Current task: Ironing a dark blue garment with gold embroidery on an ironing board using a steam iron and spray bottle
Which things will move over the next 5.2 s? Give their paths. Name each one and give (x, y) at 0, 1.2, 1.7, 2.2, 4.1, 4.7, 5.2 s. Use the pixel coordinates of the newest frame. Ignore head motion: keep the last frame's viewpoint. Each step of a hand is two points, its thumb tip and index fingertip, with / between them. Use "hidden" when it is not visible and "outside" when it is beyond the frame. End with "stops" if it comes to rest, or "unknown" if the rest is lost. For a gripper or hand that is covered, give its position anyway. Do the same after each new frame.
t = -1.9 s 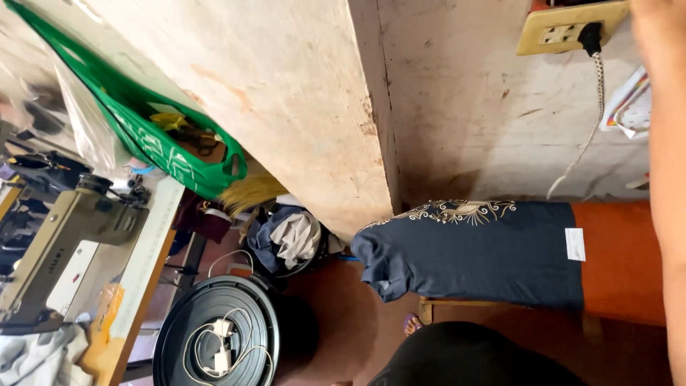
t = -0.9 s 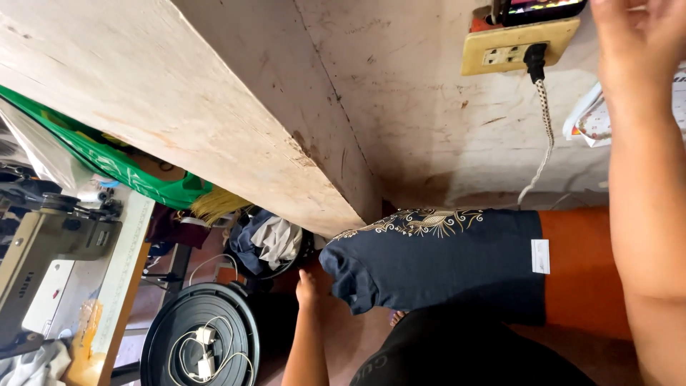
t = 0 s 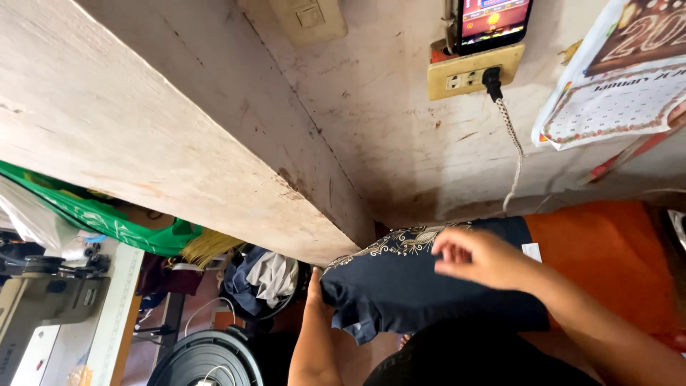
dark blue garment with gold embroidery: (418, 281) (420, 281) (423, 276) (387, 290) (392, 242) (395, 230) (415, 263)
left hand: (324, 268)/(325, 272) (309, 293)/(313, 289) (338, 290)/(338, 299) (276, 317)/(290, 298) (414, 310)/(412, 326) (342, 247)/(338, 246) (436, 317)/(430, 322)
right hand: (439, 269)/(438, 254) (472, 178)/(473, 174) unknown

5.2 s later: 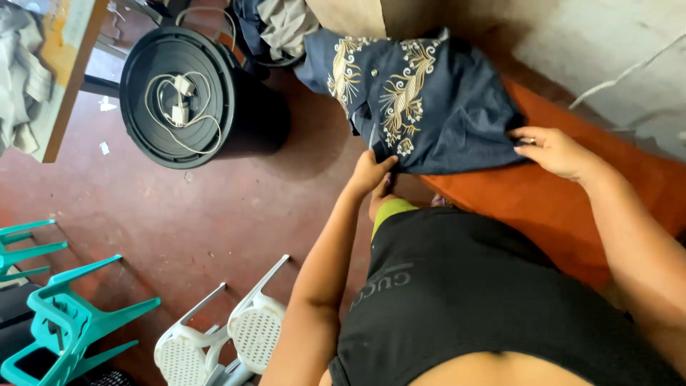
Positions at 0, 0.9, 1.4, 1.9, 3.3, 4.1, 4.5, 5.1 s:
left hand: (394, 159)/(387, 160) (409, 162)/(388, 171) (408, 159)/(391, 166) (412, 161)/(403, 128) (437, 180)/(431, 157) (351, 139)/(349, 137) (441, 177)/(445, 160) (435, 179)/(441, 166)
right hand: (517, 151)/(508, 134) (513, 108)/(532, 105) (464, 134)/(502, 93) (461, 151)/(499, 95) (462, 143)/(498, 105) (459, 154)/(506, 104) (461, 152)/(505, 104) (464, 169)/(445, 155)

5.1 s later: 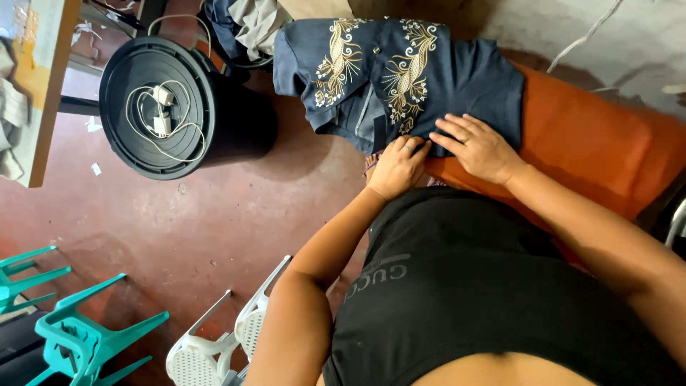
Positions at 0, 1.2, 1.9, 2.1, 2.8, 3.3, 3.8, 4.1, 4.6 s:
red spray bottle with black nozzle: hidden hidden hidden (583, 259) (563, 262) (480, 201) (483, 185) (503, 175) (469, 207)
left hand: (424, 158)/(429, 145) (440, 183)/(438, 150) (431, 175)/(440, 150) (436, 182)/(439, 151) (428, 183)/(442, 151) stops
right hand: (453, 145)/(432, 132) (506, 157)/(505, 145) (590, 231)/(649, 247) (600, 261)/(627, 277) (579, 240)/(611, 239) (467, 158)/(467, 169) (470, 145)/(472, 148) (499, 125)/(500, 130) (449, 164)/(455, 164)

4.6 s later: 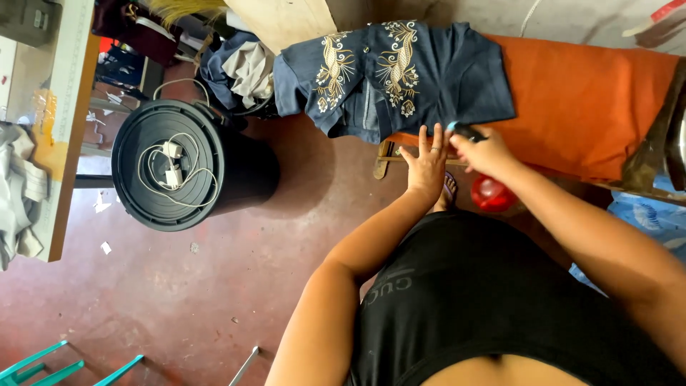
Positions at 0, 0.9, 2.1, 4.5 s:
red spray bottle with black nozzle: (485, 174) (496, 177) (645, 200) hidden
left hand: (435, 162)/(448, 133) (434, 161)/(448, 134) (437, 159)/(439, 135) (434, 139)/(437, 135)
right hand: (455, 137)/(460, 137) (471, 136)/(473, 139) (657, 192)/outside unknown

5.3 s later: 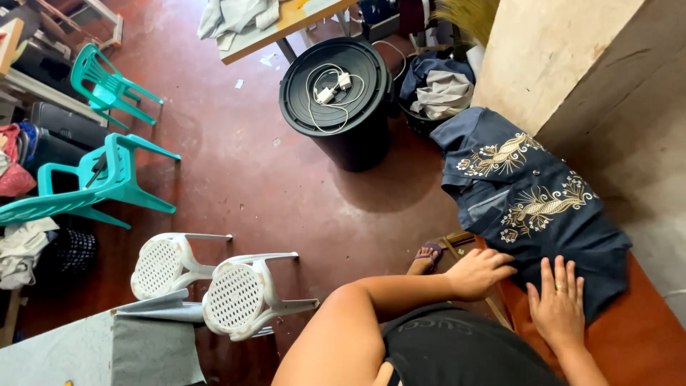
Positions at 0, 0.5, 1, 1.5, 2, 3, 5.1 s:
left hand: (497, 282)/(512, 271) (455, 196)/(456, 202) (466, 168)/(469, 177) (468, 160)/(462, 163) (438, 195)/(441, 192) (490, 223)/(514, 202) (501, 306)/(533, 289)
right hand: (528, 289)/(546, 261) (532, 295)/(548, 268) (532, 297)/(548, 271) (528, 298)/(542, 270) (527, 297)/(541, 268) (532, 274)/(576, 247) outside

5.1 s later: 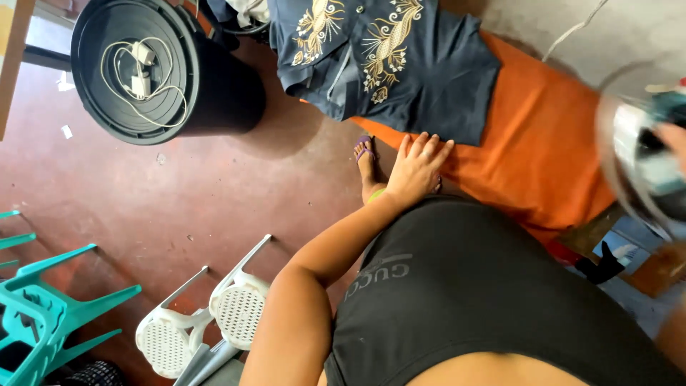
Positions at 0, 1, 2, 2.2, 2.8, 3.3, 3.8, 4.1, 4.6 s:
steam iron with teal dial: (648, 150) (470, 108) (432, 115) (456, 121) (432, 116) (421, 121) (434, 124) (453, 117) (457, 127)
left hand: (437, 173)/(451, 141) (358, 107)/(348, 110) (349, 96)/(345, 106) (366, 91)/(348, 94) (362, 79)/(349, 77) (362, 80)/(351, 78) (372, 79)/(358, 78) (373, 74)/(356, 74) (378, 74)/(353, 77)
right hand: (625, 115)/(632, 108) (452, 87)/(490, 97) (408, 123)/(428, 112) (433, 125)/(458, 119) (410, 121)/(438, 113) (401, 127)/(432, 120) (414, 124)/(439, 119) (433, 102)/(470, 107) (440, 129)/(463, 121)

